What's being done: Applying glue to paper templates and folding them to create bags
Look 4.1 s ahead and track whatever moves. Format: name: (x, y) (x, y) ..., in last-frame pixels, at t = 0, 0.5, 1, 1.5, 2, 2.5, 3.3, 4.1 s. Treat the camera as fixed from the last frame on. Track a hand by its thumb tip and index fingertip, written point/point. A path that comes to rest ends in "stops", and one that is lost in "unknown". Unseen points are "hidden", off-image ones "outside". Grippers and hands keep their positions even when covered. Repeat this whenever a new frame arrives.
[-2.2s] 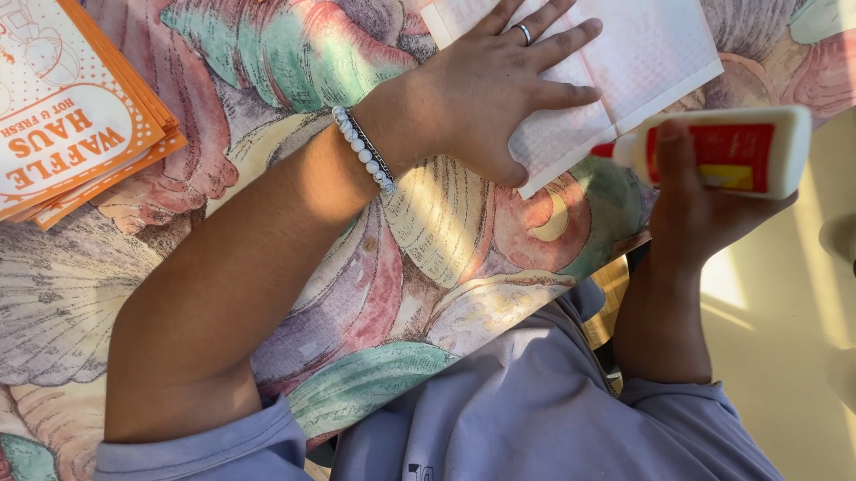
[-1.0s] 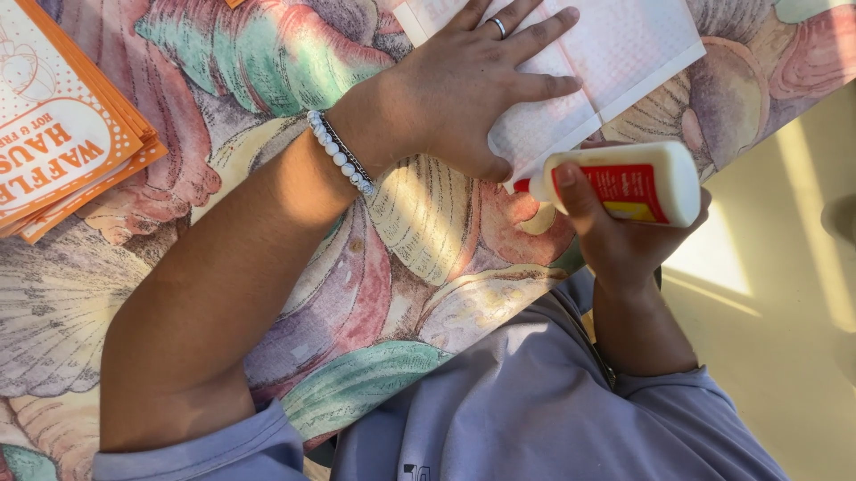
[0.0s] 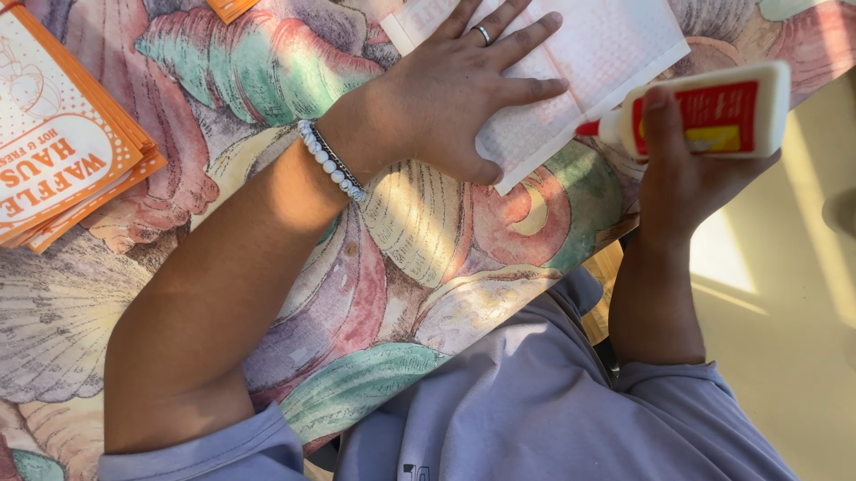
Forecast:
white glue bottle with red label: (695, 118) (828, 141) (849, 159) (698, 217) (651, 227) (660, 222) (620, 235) (661, 219)
orange and white Waffle Haus paper template: (548, 56) (529, 78) (580, 82) (573, 74) (556, 90) (546, 90) stops
left hand: (490, 179)/(561, 86) (553, 177)/(574, 97) (620, 144)/(647, 63) (583, 186)/(617, 126) (541, 199)/(583, 153) (533, 206)/(575, 152) stops
right hand: (659, 92)/(734, 117) (823, 116)/(845, 127) (797, 141)/(840, 139) (625, 206)/(662, 191) (586, 212)/(686, 211) (608, 197)/(650, 202) (579, 223)/(671, 235) (619, 195)/(646, 204)

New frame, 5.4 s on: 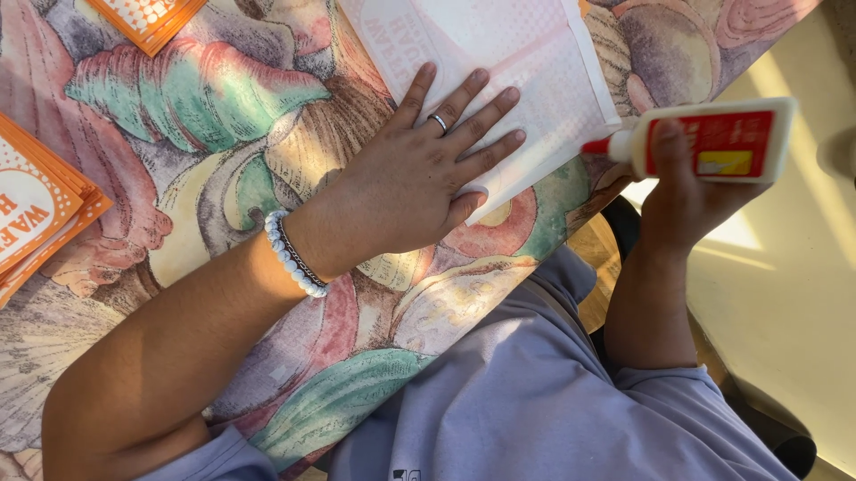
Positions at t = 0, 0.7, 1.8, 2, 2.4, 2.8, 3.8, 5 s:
white glue bottle with red label: (702, 143) (725, 121) outside stops
orange and white Waffle Haus paper template: (484, 73) (485, 73) (495, 83) (504, 79) (514, 109) (514, 193) (511, 118) (512, 127)
left hand: (489, 196)/(526, 134) (490, 195)/(528, 132) (452, 198)/(527, 186) (465, 199)/(524, 190) outside (507, 119)/(500, 143) (495, 39)/(498, 13) (474, 37)/(464, 36)
right hand: (669, 121)/(734, 132) (698, 105)/(753, 113) (545, 62)/outside (565, 57)/outside (585, 83)/outside (524, 88)/outside (569, 33)/outside (535, 23)/outside

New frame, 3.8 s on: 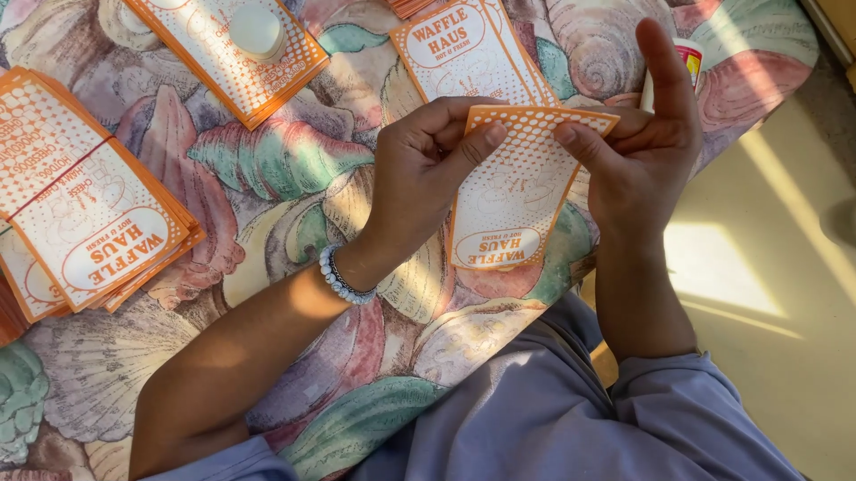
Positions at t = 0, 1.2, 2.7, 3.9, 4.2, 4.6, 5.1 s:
orange and white Waffle Haus paper template: (515, 184) (514, 191) (550, 153) (541, 223) (528, 230) (533, 229) (580, 248)
left hand: (501, 132)/(504, 114) (486, 131)/(479, 131) (465, 108)/(463, 92) (491, 267)/(511, 215) (504, 290)/(497, 223) (474, 291)/(467, 233) (548, 361)/(554, 263)
right hand: (559, 126)/(656, 35) (531, 120)/(590, 39) (628, 117)/(734, 44) (568, 168)/(564, 155) (543, 205)/(520, 183) (585, 160)/(569, 151) (586, 287)/(646, 241)

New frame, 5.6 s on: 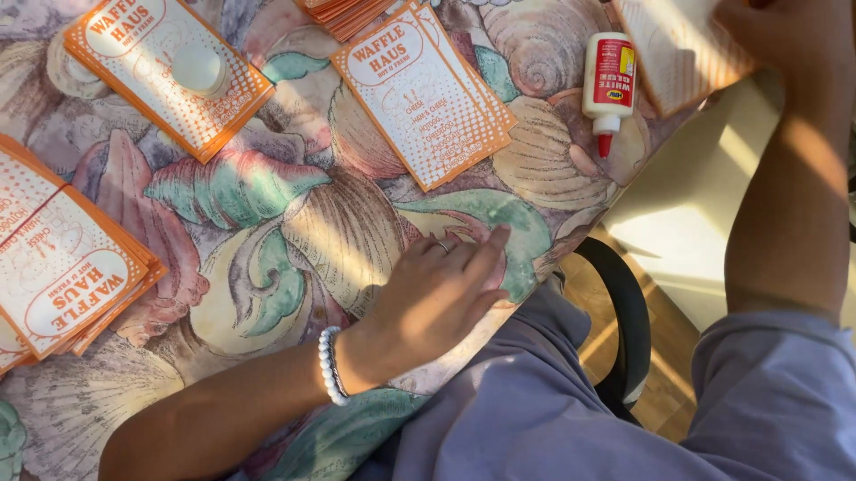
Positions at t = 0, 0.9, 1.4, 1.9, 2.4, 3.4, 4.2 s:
white glue bottle with red label: (610, 83) (610, 83) (610, 83) (610, 83) (610, 83) (607, 76) (700, 53)
orange and white Waffle Haus paper template: (682, 47) outside (677, 16) stops
orange and white Waffle Haus paper template: (415, 96) (415, 96) (445, 94) (477, 91) (466, 75) (456, 112) (456, 121)
left hand: (500, 295)/(506, 230) (427, 177)/(431, 156) (442, 167)/(442, 171) (476, 168)/(462, 96) (413, 150)/(438, 111) (446, 209)/(462, 140) (448, 220)/(468, 123)
right hand: (741, 16)/(772, 17) outside (509, 137)/(518, 108) (488, 163)/(514, 120) (534, 114)/(559, 71) (586, 102)/(613, 108) (696, 32)/(684, 23)

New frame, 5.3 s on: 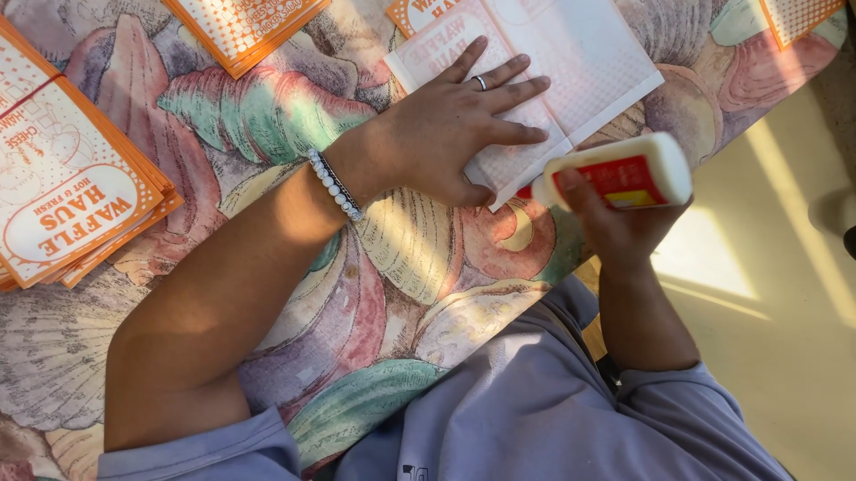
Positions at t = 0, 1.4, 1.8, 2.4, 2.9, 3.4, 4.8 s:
white glue bottle with red label: (615, 178) (659, 142) (647, 150) (612, 176) (633, 168) (673, 130) (652, 224)
orange and white Waffle Haus paper template: (528, 77) (527, 78) (526, 77) (528, 73) (525, 75) (527, 76) (516, 117)
left hand: (486, 201)/(545, 135) (482, 202)/(545, 133) (482, 200)/(546, 132) (483, 199)/(547, 133) (482, 199)/(546, 133) (484, 200)/(547, 132) (554, 200)/(573, 151)
right hand: (563, 168)/(599, 153) (623, 126)/(699, 146) (613, 129)/(666, 141) (574, 158)/(613, 157) (589, 150)/(624, 170) (639, 108)/(677, 126) (605, 220)/(637, 199)

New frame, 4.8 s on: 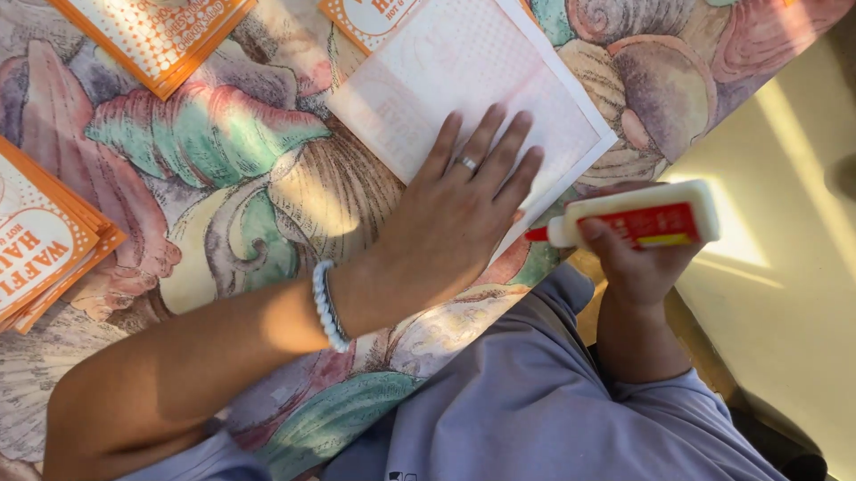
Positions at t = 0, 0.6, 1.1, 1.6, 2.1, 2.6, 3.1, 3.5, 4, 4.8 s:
white glue bottle with red label: (635, 220) (593, 255) (598, 248) (597, 252) (627, 223) (667, 186) (717, 148) (744, 131) (733, 118) (684, 31)
orange and white Waffle Haus paper template: (475, 118) (475, 126) (471, 127) (470, 128) (472, 125) (472, 123) (473, 124) (469, 123) (470, 124) (473, 141)
left hand: (521, 207)/(540, 151) (506, 242)/(525, 167) (503, 246)/(520, 170) (502, 246)/(520, 170) (500, 245)/(521, 169) (499, 246)/(523, 167) (501, 243)/(524, 167) (501, 245)/(524, 168) (500, 245)/(524, 168) (495, 263)/(524, 220)
right hand: (584, 218)/(619, 194) (542, 252)/(569, 228) (549, 241)/(580, 220) (541, 241)/(570, 230) (576, 210)/(608, 196) (633, 172)/(703, 174) (687, 126)/(729, 140) (711, 108)/(755, 128) (701, 95)/(737, 115) (547, 108)/(574, 32)

